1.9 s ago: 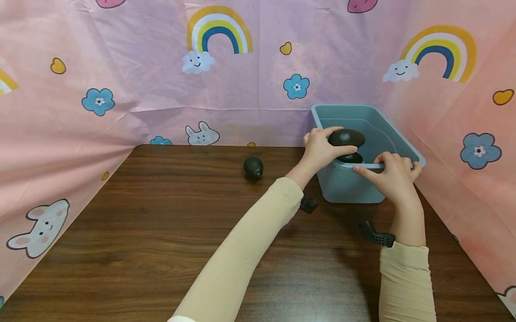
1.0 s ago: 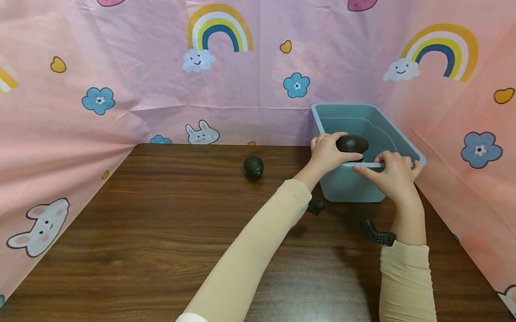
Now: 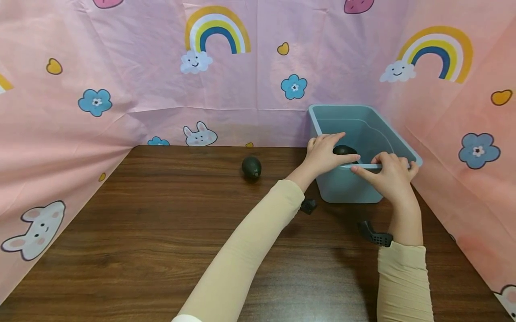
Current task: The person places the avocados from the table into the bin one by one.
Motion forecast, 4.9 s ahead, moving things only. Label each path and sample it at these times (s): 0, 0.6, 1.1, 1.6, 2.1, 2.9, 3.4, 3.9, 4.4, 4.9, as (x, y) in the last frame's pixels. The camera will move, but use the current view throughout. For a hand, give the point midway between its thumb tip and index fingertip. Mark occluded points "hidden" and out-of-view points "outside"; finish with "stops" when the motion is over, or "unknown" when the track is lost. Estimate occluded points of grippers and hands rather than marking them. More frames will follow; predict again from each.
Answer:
left hand: (344, 144) (339, 145) (336, 144) (329, 146) (317, 147) (294, 150) (282, 153) (271, 153) (260, 152) unknown

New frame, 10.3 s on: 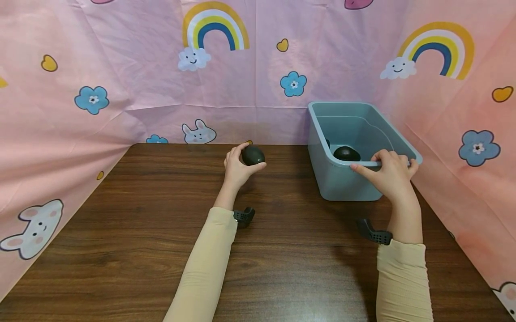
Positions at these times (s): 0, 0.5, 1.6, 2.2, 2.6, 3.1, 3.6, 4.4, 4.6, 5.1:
dark green avocado: (252, 157) (255, 151) (260, 146) (267, 144) (273, 145) (284, 147) (295, 143) (306, 137) (309, 136) (322, 132)
left hand: (250, 152) (252, 148) (259, 143) (265, 142) (272, 143) (283, 145) (293, 140) (305, 133) (308, 131) (321, 128)

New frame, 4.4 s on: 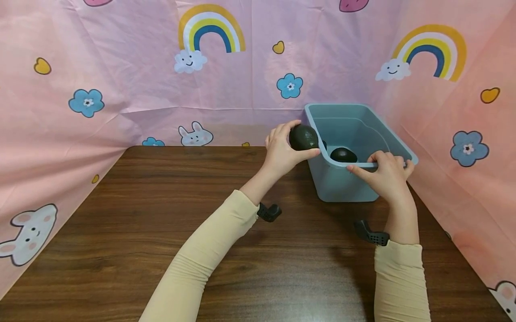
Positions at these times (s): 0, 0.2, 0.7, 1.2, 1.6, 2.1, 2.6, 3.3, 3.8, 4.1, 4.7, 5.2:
dark green avocado: (303, 139) (306, 138) (318, 134) (326, 134) (330, 137) (334, 138) (338, 141) (338, 143) (338, 143) hidden hidden hidden
left hand: (302, 135) (305, 134) (318, 130) (325, 130) (328, 133) (332, 133) (336, 138) (336, 141) (336, 140) (336, 140) (335, 138) (330, 142)

